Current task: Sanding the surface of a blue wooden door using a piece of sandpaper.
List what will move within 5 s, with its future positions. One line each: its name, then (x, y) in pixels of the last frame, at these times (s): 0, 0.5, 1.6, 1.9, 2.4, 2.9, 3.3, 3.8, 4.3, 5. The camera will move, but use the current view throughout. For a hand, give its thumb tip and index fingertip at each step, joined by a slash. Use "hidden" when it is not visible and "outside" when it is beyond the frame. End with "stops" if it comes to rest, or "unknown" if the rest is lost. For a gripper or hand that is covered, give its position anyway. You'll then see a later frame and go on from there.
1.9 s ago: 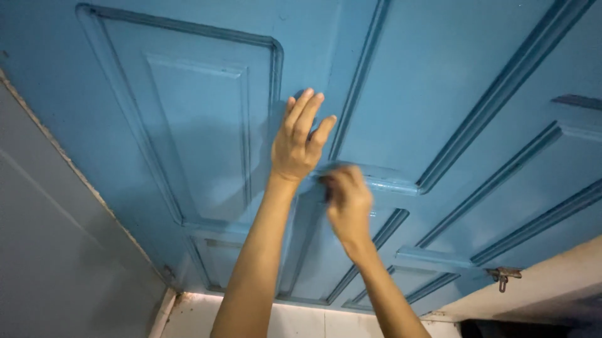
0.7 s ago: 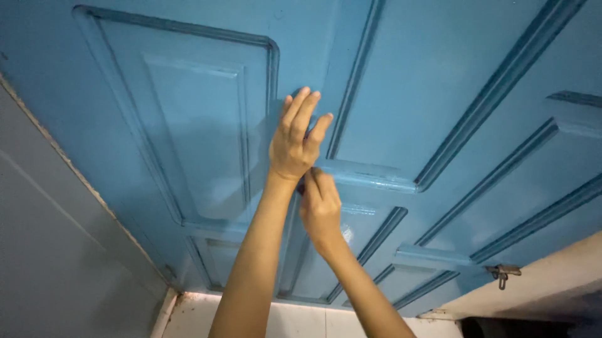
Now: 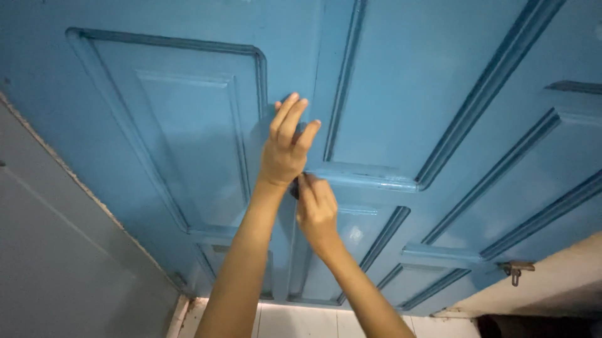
dark maroon piece of sandpaper: (296, 188) (304, 177) (376, 200) (321, 192) (312, 190) (324, 190) (304, 184) (349, 193) (335, 193) (389, 197)
right hand: (307, 187)/(304, 172) (311, 185)/(307, 167) (369, 203)/(380, 201) (330, 203)/(330, 201) (316, 203)/(318, 199) (332, 198)/(329, 194) (308, 198)/(306, 185) (357, 204)/(354, 194) (347, 206)/(344, 199) (385, 207)/(385, 199)

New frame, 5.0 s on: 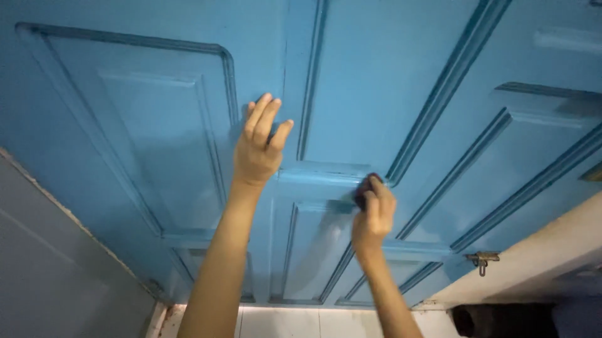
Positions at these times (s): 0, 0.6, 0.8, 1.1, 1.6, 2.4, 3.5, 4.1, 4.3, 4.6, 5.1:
dark maroon piece of sandpaper: (368, 190) (280, 176) (280, 183) (273, 182) (238, 187) (227, 166) (252, 275) (274, 273) (284, 269) (329, 277) (358, 271)
left hand: (280, 121)/(289, 122) (278, 122)/(286, 120) (279, 121)/(286, 119) (274, 124)/(281, 120) (187, 240)/(179, 228) (160, 284)/(155, 274) (172, 297)/(165, 283) outside (154, 307)/(153, 301) (142, 217)/(146, 217) (208, 112)/(193, 98)
right hand: (365, 200)/(364, 191) (289, 194)/(288, 177) (285, 203)/(284, 195) (268, 200)/(268, 189) (248, 212)/(242, 200) (238, 189)/(225, 177) (259, 292)/(248, 286) (287, 281)/(275, 263) (289, 271)/(282, 260) (337, 269)/(329, 258) (361, 262)/(361, 252)

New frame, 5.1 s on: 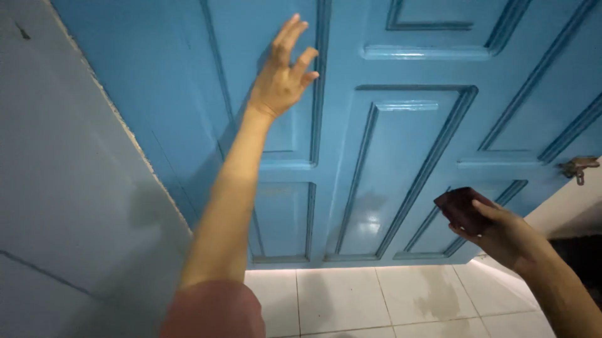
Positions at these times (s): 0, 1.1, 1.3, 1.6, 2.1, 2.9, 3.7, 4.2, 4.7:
dark maroon piece of sandpaper: (464, 210) (335, 198) (302, 178) (305, 178) (288, 182) (301, 181) (332, 216) (350, 235) (378, 228)
left hand: (320, 67)/(314, 52) (332, 89)/(332, 83) (332, 89)/(332, 83) (329, 89)/(332, 82) (329, 87)/(331, 86) (346, 88)/(344, 83) unknown
right hand: (471, 197)/(460, 195) (340, 203)/(334, 182) (305, 196)/(297, 174) (308, 199)/(301, 178) (295, 198)/(292, 179) (298, 200)/(297, 178) (261, 212)/(259, 193) (350, 241)/(346, 219) (388, 219)/(370, 209)

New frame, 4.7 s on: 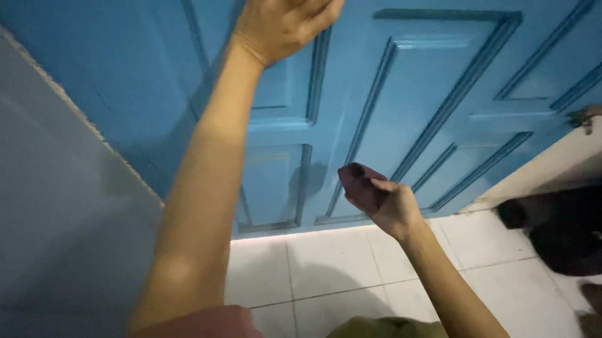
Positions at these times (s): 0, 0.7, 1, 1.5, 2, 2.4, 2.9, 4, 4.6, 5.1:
dark maroon piece of sandpaper: (363, 188) (318, 194) (271, 212) (181, 159) (186, 129) (197, 127) (194, 130) (237, 124) (237, 164) (234, 158)
left hand: (308, 0)/outside (315, 195)/(316, 200) (260, 203)/(273, 204) (195, 166)/(177, 159) (209, 147)/(201, 127) (222, 142)/(216, 124) (220, 145)/(212, 126) (247, 141)/(238, 122) (212, 160)/(222, 153) (207, 158)/(221, 151)
right hand: (374, 177)/(354, 166) (324, 193)/(320, 180) (265, 231)/(269, 203) (335, 57)/(356, 23) (339, 51)/(355, 13) (341, 50)/(355, 13) (339, 51)/(360, 18) (358, 43)/(377, 21) (344, 43)/(365, 8) (288, 145)/(292, 129)

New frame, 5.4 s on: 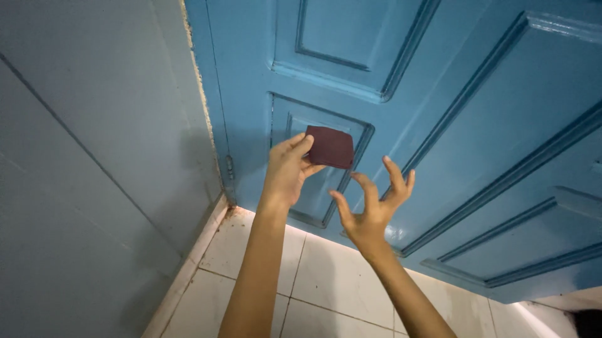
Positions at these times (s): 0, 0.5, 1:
dark maroon piece of sandpaper: (329, 147) (319, 145) (299, 139)
left hand: (308, 136)/(323, 137) (298, 137)/(307, 135) (278, 132)/(289, 126)
right hand: (330, 191)/(354, 176) (356, 202)/(359, 206) (349, 244)/(349, 229)

